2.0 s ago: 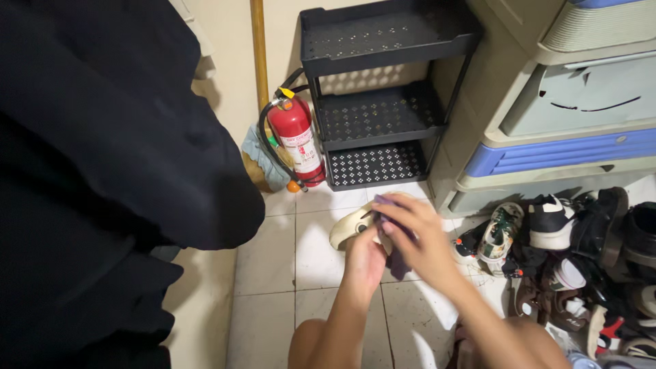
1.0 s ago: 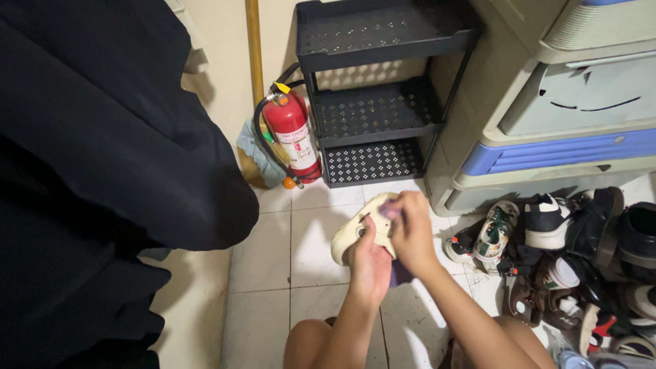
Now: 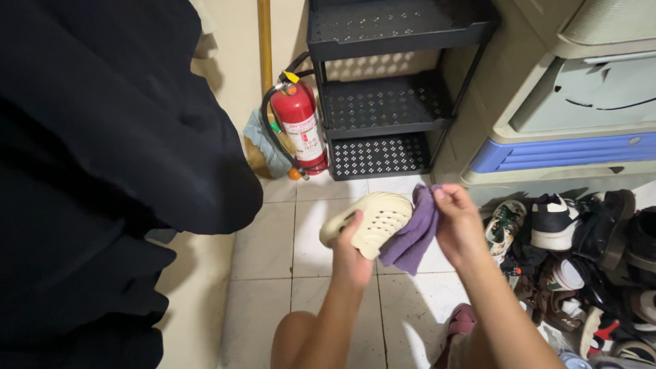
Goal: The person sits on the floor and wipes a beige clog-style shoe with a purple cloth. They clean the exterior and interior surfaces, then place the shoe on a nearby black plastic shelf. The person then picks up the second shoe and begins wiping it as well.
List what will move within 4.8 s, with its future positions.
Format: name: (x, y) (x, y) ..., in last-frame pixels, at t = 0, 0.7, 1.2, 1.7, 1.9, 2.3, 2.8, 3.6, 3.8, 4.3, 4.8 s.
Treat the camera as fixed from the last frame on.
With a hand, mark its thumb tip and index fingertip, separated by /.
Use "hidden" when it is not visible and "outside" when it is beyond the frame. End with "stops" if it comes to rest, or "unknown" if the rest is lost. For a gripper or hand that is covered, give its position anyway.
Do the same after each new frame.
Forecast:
beige clog shoe: (369, 221) (384, 221) (382, 223) (385, 226) (384, 224) (420, 172) (465, 238) (405, 237) (404, 247) (378, 265) (378, 267)
purple cloth: (413, 234) (435, 249) (434, 233) (434, 251) (458, 257) (537, 288) (495, 301) (449, 267) (445, 261) (449, 283) (445, 283)
left hand: (358, 213)/(365, 203) (366, 207)/(369, 200) (413, 230)/(401, 218) (388, 213)/(382, 206) (354, 209)/(354, 197) (428, 189)/(425, 175) (428, 211)/(452, 221) (434, 245)/(418, 260) (440, 255)/(423, 277) (442, 248)/(433, 267) (444, 253)/(435, 273)
right hand: (439, 191)/(438, 189) (434, 210)/(435, 206) (441, 221)/(438, 216) (480, 206)/(475, 207) (534, 213)/(526, 217) (576, 237)/(576, 231) (524, 307)/(538, 270) (444, 290)/(454, 274) (444, 265)/(458, 258) (453, 256)/(458, 246) (458, 249)/(459, 249)

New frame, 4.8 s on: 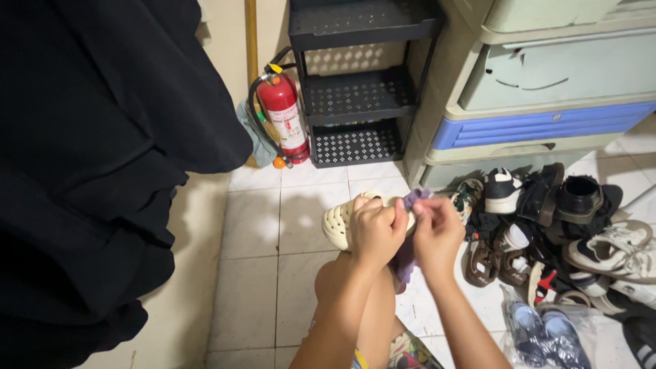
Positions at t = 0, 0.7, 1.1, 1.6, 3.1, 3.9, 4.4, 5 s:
beige clog shoe: (351, 218) (357, 219) (347, 221) (347, 223) (387, 223) (389, 228) (391, 234) (390, 233)
purple cloth: (409, 236) (413, 232) (410, 229) (409, 258) (412, 246) (418, 255) (416, 261) (406, 258)
left hand: (403, 204)/(397, 223) (389, 196)/(388, 216) (394, 196)/(391, 215) (394, 199)/(391, 218) (389, 193)/(383, 213) (398, 204)/(390, 222) (399, 210)/(398, 225) (383, 205)/(383, 220)
right hand: (420, 207)/(420, 208) (419, 226)/(422, 225) (412, 233)/(414, 229) (405, 230)/(403, 221) (420, 223)/(416, 219) (430, 216)/(435, 219) (411, 212)/(412, 216) (410, 213)/(409, 218)

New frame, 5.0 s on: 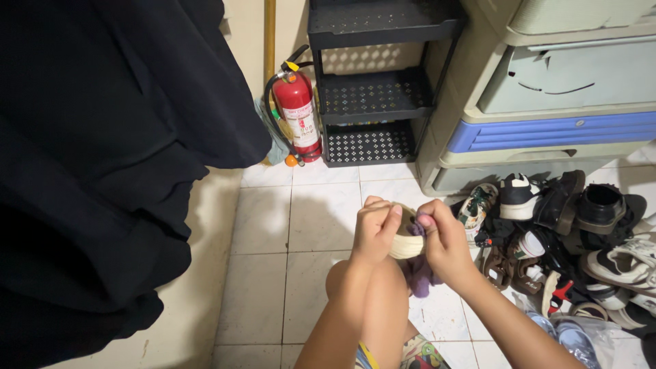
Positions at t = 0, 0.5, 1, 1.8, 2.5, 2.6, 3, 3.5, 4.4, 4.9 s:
beige clog shoe: (405, 236) (412, 235) (401, 222) (402, 238) (403, 222) (398, 226) (389, 215) (384, 218) (395, 217) (377, 227)
purple cloth: (420, 261) (424, 260) (409, 242) (405, 252) (382, 248) (392, 257) (427, 242) (405, 228) (448, 233) (405, 242)
left hand: (399, 207)/(397, 222) (409, 203)/(400, 221) (382, 194)/(389, 218) (392, 208)/(394, 222) (346, 208)/(355, 218) (341, 205)/(349, 220) (339, 205)/(350, 225) (361, 213)/(371, 225) (342, 199)/(352, 224) (351, 204)/(355, 229)
right hand: (426, 215)/(424, 220) (450, 193)/(441, 200) (419, 216)/(424, 214) (407, 206)/(405, 208) (395, 257)/(390, 258) (406, 260)/(404, 259) (448, 228)/(448, 233) (408, 243)/(409, 244) (466, 221)/(467, 221) (386, 227)/(388, 218)

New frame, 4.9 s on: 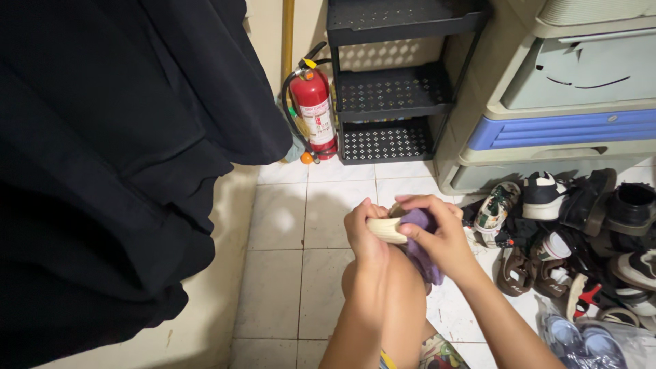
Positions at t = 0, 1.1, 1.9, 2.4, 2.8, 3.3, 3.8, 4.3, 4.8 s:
beige clog shoe: (392, 225) (393, 230) (400, 223) (388, 225) (394, 229) (395, 228) (400, 228) (400, 220) (421, 231)
purple cloth: (421, 241) (426, 262) (435, 226) (416, 247) (422, 252) (425, 242) (421, 256) (421, 246) (433, 252)
left hand: (365, 202)/(369, 227) (370, 206)/(378, 212) (367, 203)/(379, 223) (357, 202)/(368, 223) (368, 201)/(377, 224) (367, 200)/(376, 223) (377, 201)/(391, 222) (380, 195)/(396, 214) (406, 202)/(413, 215)
right hand: (402, 226)/(404, 217) (390, 212)/(399, 218) (424, 179)/(429, 157) (407, 229)/(395, 211) (410, 231)/(401, 226) (423, 201)/(405, 201) (414, 212)/(410, 214) (411, 223)/(408, 210) (419, 208)/(419, 214)

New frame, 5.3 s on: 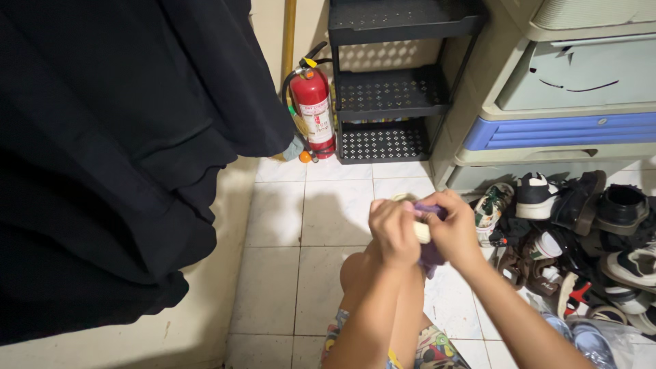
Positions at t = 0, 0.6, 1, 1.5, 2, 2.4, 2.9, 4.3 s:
beige clog shoe: (419, 227) (403, 212) (420, 219) (405, 208) (417, 203) (409, 208) (403, 211) (412, 218)
purple cloth: (430, 241) (452, 230) (453, 247) (465, 225) (488, 263) (430, 189) (437, 234) (432, 211)
left hand: (408, 205)/(414, 214) (349, 207)/(361, 221) (402, 215)/(399, 222) (363, 192)/(405, 178) (382, 205)/(409, 176) (382, 197)/(409, 178) (361, 202)/(392, 182) (377, 193)/(416, 182)
right hand: (419, 215)/(417, 209) (465, 192)/(454, 184) (432, 196)/(438, 190) (452, 232)/(434, 216) (485, 225)/(500, 201) (433, 219)/(431, 193) (441, 250)/(425, 231) (440, 233)/(425, 219)

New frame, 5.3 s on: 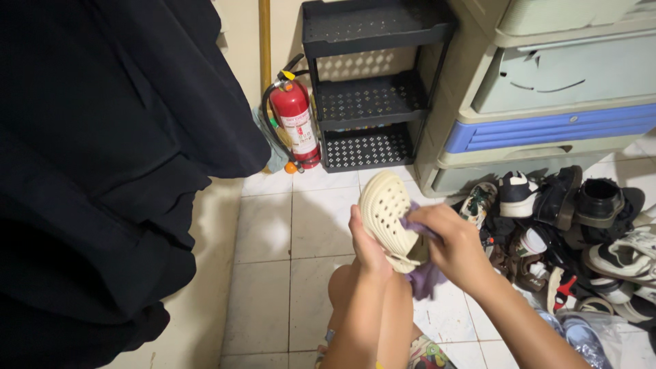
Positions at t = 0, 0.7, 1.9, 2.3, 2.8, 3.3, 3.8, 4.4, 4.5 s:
beige clog shoe: (391, 220) (382, 219) (407, 218) (417, 218) (421, 220) (412, 219) (408, 227) (398, 232) (397, 230)
purple cloth: (422, 251) (406, 278) (436, 221) (419, 215) (412, 220) (422, 220) (410, 215) (470, 204) (457, 209)
left hand: (350, 207)/(382, 187) (341, 203)/(377, 186) (382, 207)/(419, 207) (397, 204)/(415, 192) (398, 210)/(414, 196) (382, 201)/(409, 202) (379, 207)/(412, 203) (345, 196)/(406, 193) (358, 195)/(419, 198)
right hand: (426, 232)/(412, 218) (415, 262)/(400, 248) (418, 251)/(405, 235) (415, 225)/(416, 218) (416, 224)/(414, 216) (406, 232)/(402, 225) (410, 241)/(403, 223) (472, 175)/(471, 163) (452, 196)/(450, 182)

